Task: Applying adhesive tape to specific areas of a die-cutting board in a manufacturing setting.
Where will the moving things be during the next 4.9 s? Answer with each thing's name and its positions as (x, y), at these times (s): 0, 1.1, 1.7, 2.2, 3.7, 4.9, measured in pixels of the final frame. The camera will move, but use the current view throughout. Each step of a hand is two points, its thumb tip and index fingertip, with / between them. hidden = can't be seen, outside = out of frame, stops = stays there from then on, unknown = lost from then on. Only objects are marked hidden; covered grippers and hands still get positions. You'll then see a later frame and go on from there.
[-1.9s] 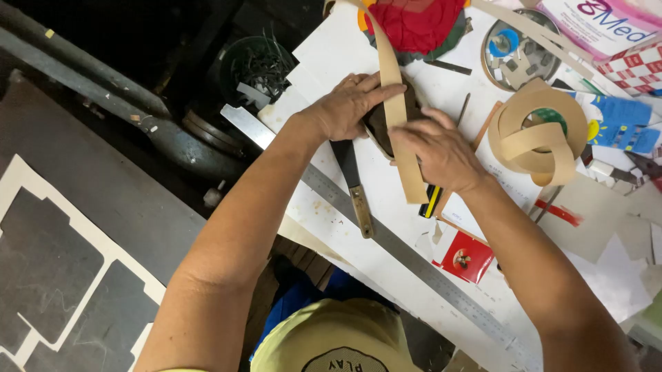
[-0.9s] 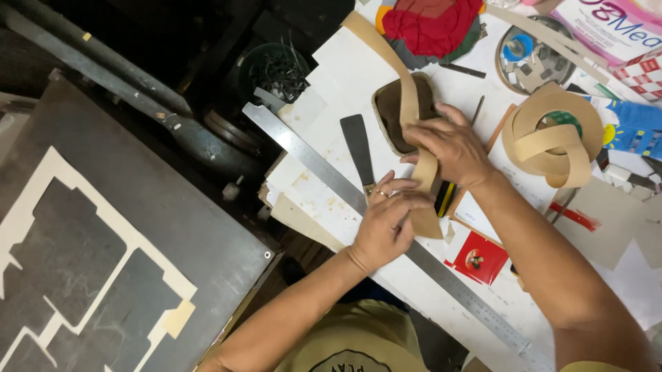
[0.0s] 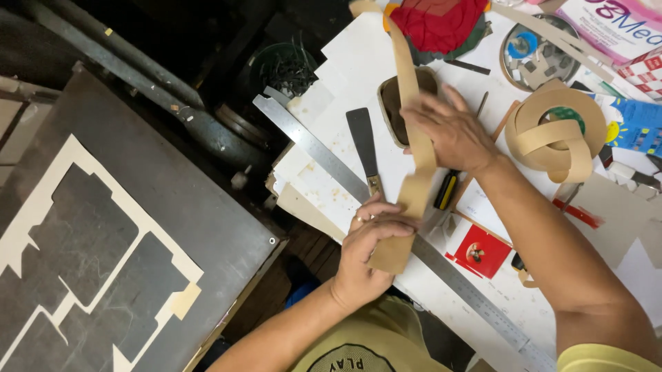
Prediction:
long brown paper tape strip: (420, 139) (400, 222) (354, 254) (339, 290) outside (76, 233)
left hand: (410, 248)/(410, 233) (307, 320)/(300, 308) (224, 327)/(220, 324) (172, 322)/(160, 319) outside (24, 331)/(29, 329)
right hand: (405, 153)/(406, 113) (404, 153)/(406, 108) (401, 147)/(404, 111) (422, 140)/(401, 117) outside unknown

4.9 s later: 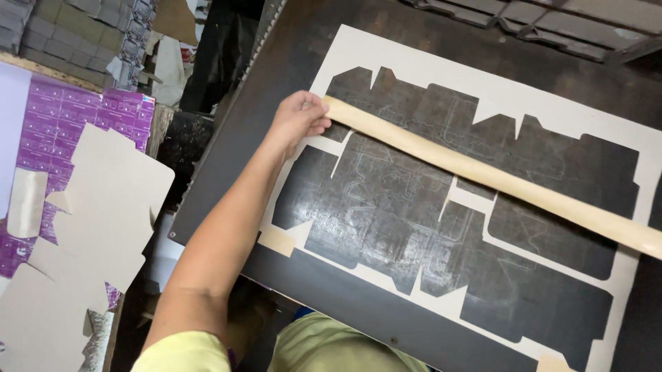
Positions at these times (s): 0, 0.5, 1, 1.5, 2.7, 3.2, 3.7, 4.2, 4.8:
long brown paper tape strip: (496, 179) (492, 118) (503, 136) (466, 130) (468, 133) (481, 125) (486, 117) (482, 109) (482, 109)
left hand: (324, 105)/(320, 103) (340, 66)/(335, 67) (331, 90)/(327, 94) (305, 109)/(302, 110) (316, 105)/(311, 108) (328, 86)/(321, 89) (388, 88)/(389, 76) (410, 95)/(403, 64) (414, 72)/(414, 58)

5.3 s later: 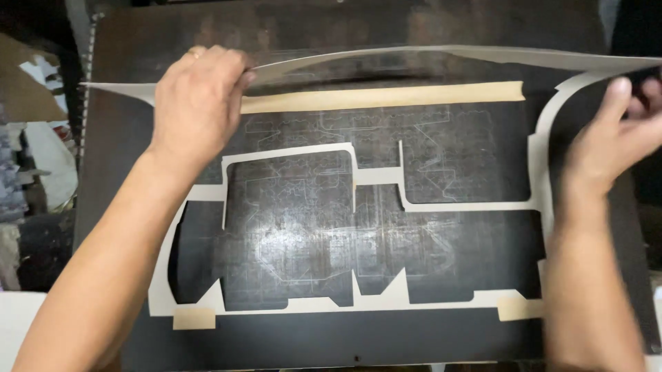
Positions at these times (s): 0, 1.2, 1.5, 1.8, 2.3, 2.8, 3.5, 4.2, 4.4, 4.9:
white die-cut cardboard template: (369, 176) (358, 176) (375, 183) (373, 188) (363, 191) (351, 189) (360, 192) (286, 207) (224, 217) (242, 193)
left hand: (241, 78)/(236, 79) (240, 11)/outside (229, 2)/outside outside (188, 13)/outside (185, 27)/(173, 14) (183, 33)/(174, 17) (137, 30)/(120, 14) (90, 39)/(72, 23) (85, 65)/(70, 49)
right hand: (624, 84)/(635, 82) (235, 110)/(244, 90) (214, 116)/(225, 79) (214, 119)/(221, 79) (220, 118)/(224, 78) (215, 117)/(220, 75) (190, 72)/(187, 62) (196, 104)/(185, 86) (193, 122)/(188, 85) (173, 124)/(178, 82)

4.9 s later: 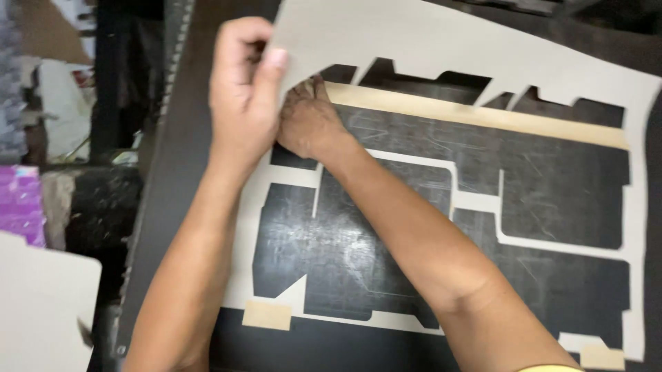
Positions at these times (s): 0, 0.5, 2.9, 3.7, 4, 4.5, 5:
white die-cut cardboard template: (468, 200) (484, 203) (490, 230) (530, 217) (507, 217) (478, 228) (472, 223)
left hand: (284, 59)/(277, 42) (287, 66)/(276, 54) (216, 135)/(228, 117) (286, 85)/(262, 75) (283, 80)/(261, 69) (280, 77)/(269, 65) (290, 82)/(281, 65)
right hand: (272, 124)/(281, 85) (340, 122)/(352, 95) (548, 129)/(586, 133) (508, 150)/(531, 130) (501, 155)/(515, 133) (336, 137)/(336, 111) (332, 118)/(333, 111)

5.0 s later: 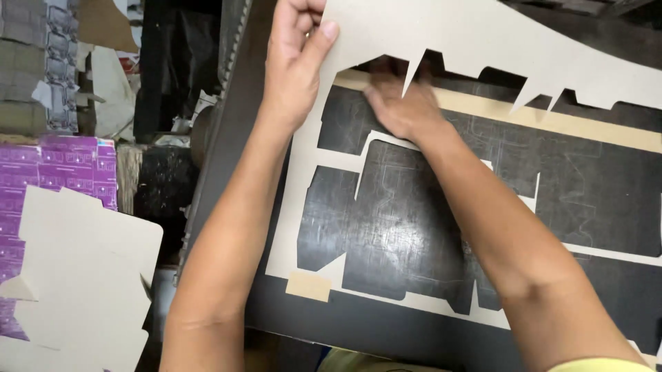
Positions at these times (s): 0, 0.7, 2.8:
white die-cut cardboard template: (512, 205) (582, 265) (582, 265)
left hand: (331, 37)/(323, 17) (343, 88)/(322, 56) outside
right hand: (369, 87)/(371, 81) outside unknown

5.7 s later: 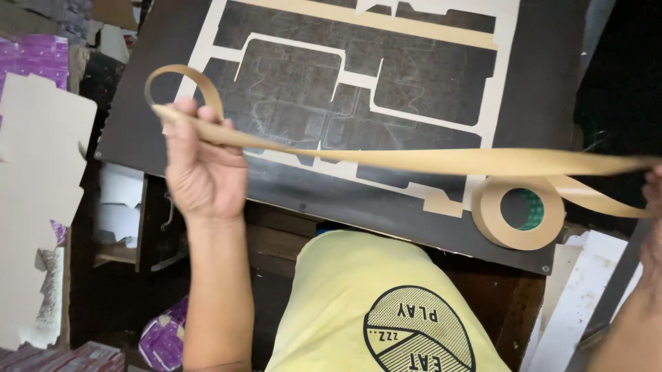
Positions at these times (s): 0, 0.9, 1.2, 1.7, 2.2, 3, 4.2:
brown paper tape roll with loose tail: (519, 211) (513, 210) (522, 215) (518, 215) (522, 207) (523, 167) (559, 278)
left hand: (182, 126)/(178, 116) (308, 95)/(310, 91) (354, 62)/(356, 61) (344, 66)/(335, 70) (338, 74)/(332, 74) (282, 33)/(279, 30) (395, 284)/(425, 273)

